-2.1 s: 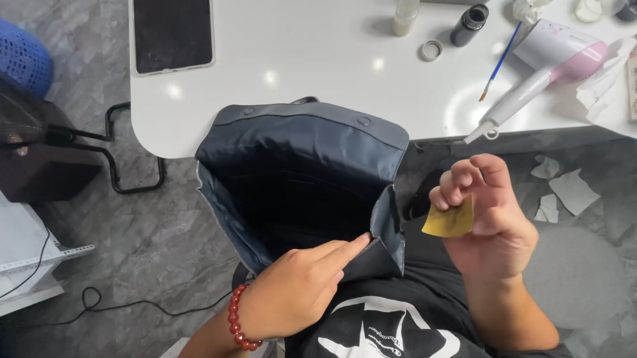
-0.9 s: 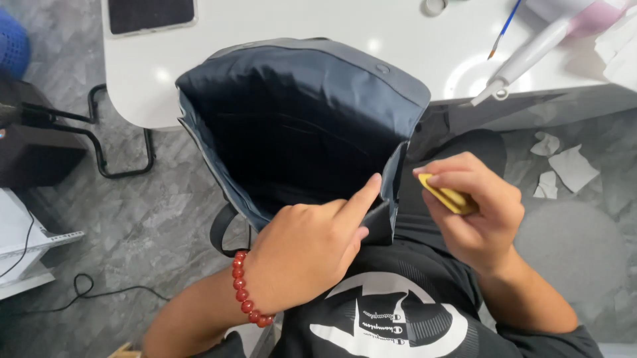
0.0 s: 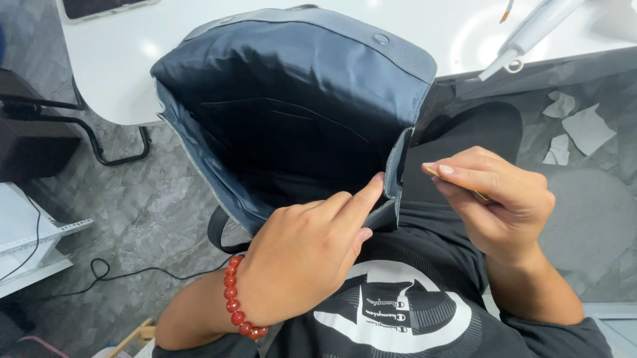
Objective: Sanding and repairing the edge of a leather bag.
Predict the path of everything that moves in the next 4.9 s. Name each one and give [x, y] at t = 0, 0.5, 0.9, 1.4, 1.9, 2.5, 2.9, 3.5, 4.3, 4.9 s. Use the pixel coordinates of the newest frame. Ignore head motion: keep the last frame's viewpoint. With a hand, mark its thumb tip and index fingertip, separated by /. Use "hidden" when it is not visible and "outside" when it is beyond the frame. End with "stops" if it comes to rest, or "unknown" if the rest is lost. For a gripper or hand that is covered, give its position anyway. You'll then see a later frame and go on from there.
navy leather backpack: [294, 124] [284, 132] [280, 140] [289, 126] [295, 132] [292, 130] [290, 132] [291, 129] [287, 126] [287, 123]
yellow-backed sandpaper piece: [460, 183] [429, 222] [461, 208] [464, 197] [433, 189] [433, 219] [437, 221] [441, 198] [429, 205] [451, 222]
left hand: [369, 239]/[380, 180] [361, 241]/[376, 193] [348, 243]/[382, 187] [350, 263]/[389, 195] [362, 260]/[404, 204] [376, 262]/[413, 217] [375, 265]/[417, 223] [368, 275]/[414, 221] [382, 262]/[421, 219] [385, 268]/[425, 229]
right hand: [439, 180]/[443, 167] [421, 228]/[409, 216] [444, 206]/[438, 193] [454, 209]/[447, 172] [421, 193]/[417, 175] [436, 218]/[427, 190] [432, 217]/[425, 196] [449, 204]/[441, 186] [432, 209]/[420, 179] [440, 219]/[428, 197]

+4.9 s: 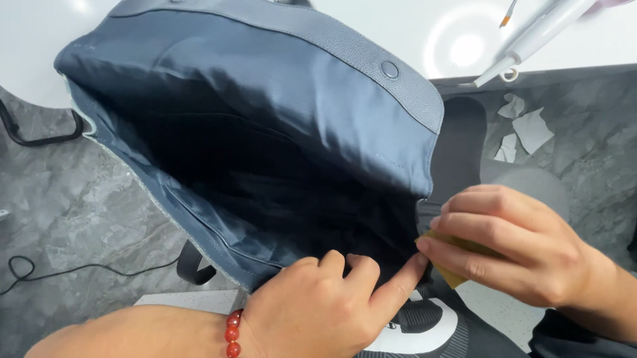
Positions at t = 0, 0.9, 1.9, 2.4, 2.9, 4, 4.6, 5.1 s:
yellow-backed sandpaper piece: [446, 259] [456, 239] [440, 235] [431, 238] [433, 235] [430, 235] [421, 249] [415, 234]
left hand: [373, 303]/[416, 261] [382, 286]/[405, 263] [376, 278]/[409, 264] [378, 277]/[404, 265] [369, 271]/[398, 254] [374, 275]/[401, 264] [372, 275]/[397, 267] [369, 269]/[396, 253]
right hand: [433, 251]/[424, 231] [429, 233]/[426, 228] [423, 249]/[412, 243] [414, 250]/[411, 242] [426, 251]/[402, 238] [428, 253]/[400, 237] [417, 244]/[392, 231] [424, 245]/[391, 224]

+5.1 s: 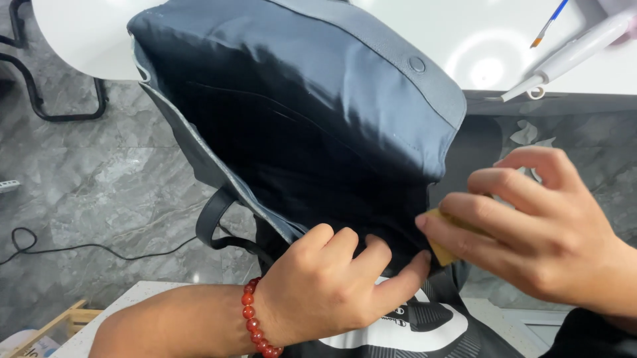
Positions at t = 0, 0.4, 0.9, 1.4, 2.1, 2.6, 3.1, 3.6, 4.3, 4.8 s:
yellow-backed sandpaper piece: [442, 237] [438, 234] [442, 264] [439, 231] [438, 235] [487, 264] [479, 236] [464, 222] [478, 228] [433, 216]
left hand: [394, 267]/[422, 254] [394, 271]/[422, 259] [395, 265]/[421, 253] [395, 267]/[423, 254] [397, 271]/[424, 257] [399, 276]/[426, 266] [405, 289]/[404, 264] [422, 263]/[388, 250] [416, 250]/[391, 232] [412, 253]/[401, 241]
right hand: [449, 249]/[420, 224] [449, 247]/[420, 216] [449, 273]/[427, 235] [445, 243]/[423, 212] [447, 242]/[424, 210] [473, 278]/[453, 246] [475, 258]/[464, 231] [484, 216]/[460, 223] [473, 239]/[472, 224] [417, 229]/[410, 223]

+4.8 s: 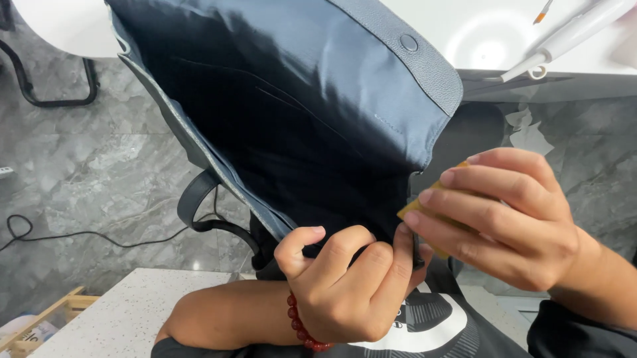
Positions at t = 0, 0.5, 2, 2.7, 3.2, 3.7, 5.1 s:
yellow-backed sandpaper piece: [436, 204] [435, 199] [461, 212] [436, 222] [431, 225] [436, 253] [443, 265]
left hand: [414, 242]/[402, 230] [417, 243]/[400, 230] [405, 236]/[389, 242] [393, 237]/[392, 243] [398, 241]/[396, 235] [402, 239]/[399, 232] [410, 239]/[408, 228]
right hand: [419, 217]/[412, 211] [425, 227]/[411, 223] [448, 215]/[445, 196] [438, 218]/[425, 199] [453, 234]/[423, 205] [448, 257]/[423, 220] [447, 263]/[432, 233]

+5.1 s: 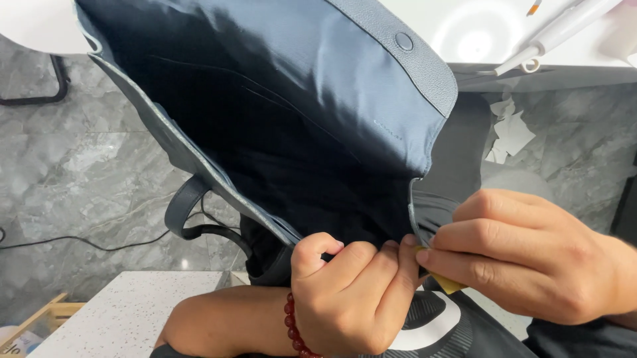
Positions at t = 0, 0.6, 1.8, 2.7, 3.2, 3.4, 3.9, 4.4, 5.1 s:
navy leather backpack: [275, 111] [283, 111] [294, 111] [291, 122] [288, 122] [287, 122] [286, 120] [280, 123] [272, 129]
yellow-backed sandpaper piece: [444, 274] [438, 255] [451, 277] [456, 298] [461, 270] [462, 274] [456, 292] [477, 261] [452, 261]
left hand: [408, 249]/[406, 237] [422, 257]/[405, 238] [436, 274]/[395, 269] [424, 281]/[402, 283] [425, 300]/[401, 283] [425, 300]/[393, 291] [425, 295]/[398, 291] [424, 292]/[405, 281] [418, 297]/[403, 278]
right hand: [447, 271]/[432, 242] [429, 264]/[423, 238] [441, 279]/[436, 244] [459, 300]/[437, 262] [463, 296]/[436, 256] [467, 296]/[439, 256] [457, 296]/[434, 256] [451, 270]/[453, 240] [446, 263]/[432, 246]

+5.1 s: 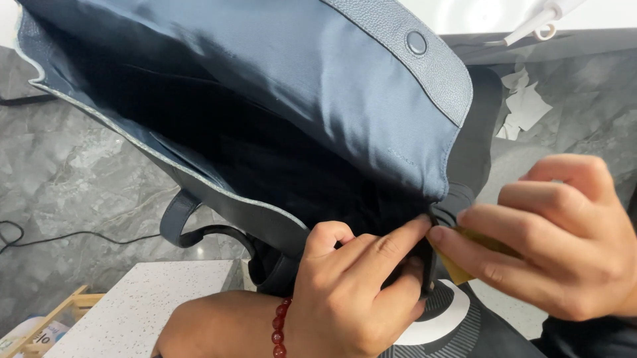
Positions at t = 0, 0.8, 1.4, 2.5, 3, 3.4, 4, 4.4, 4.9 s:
yellow-backed sandpaper piece: [458, 255] [440, 289] [453, 262] [446, 272] [455, 265] [449, 301] [446, 306] [445, 279] [444, 276]
left hand: [420, 294]/[403, 273] [413, 284]/[389, 285] [413, 283]/[384, 287] [409, 285]/[384, 288] [409, 273]/[382, 286] [411, 279]/[384, 287] [413, 274]/[384, 284] [412, 289]/[380, 291] [412, 294]/[377, 296]
right hand: [452, 256]/[435, 240] [447, 275]/[428, 249] [461, 278]/[433, 242] [451, 264]/[438, 240] [449, 263]/[439, 235] [457, 298]/[434, 262] [442, 279]/[431, 259] [447, 272]/[433, 250] [451, 273]/[433, 245]

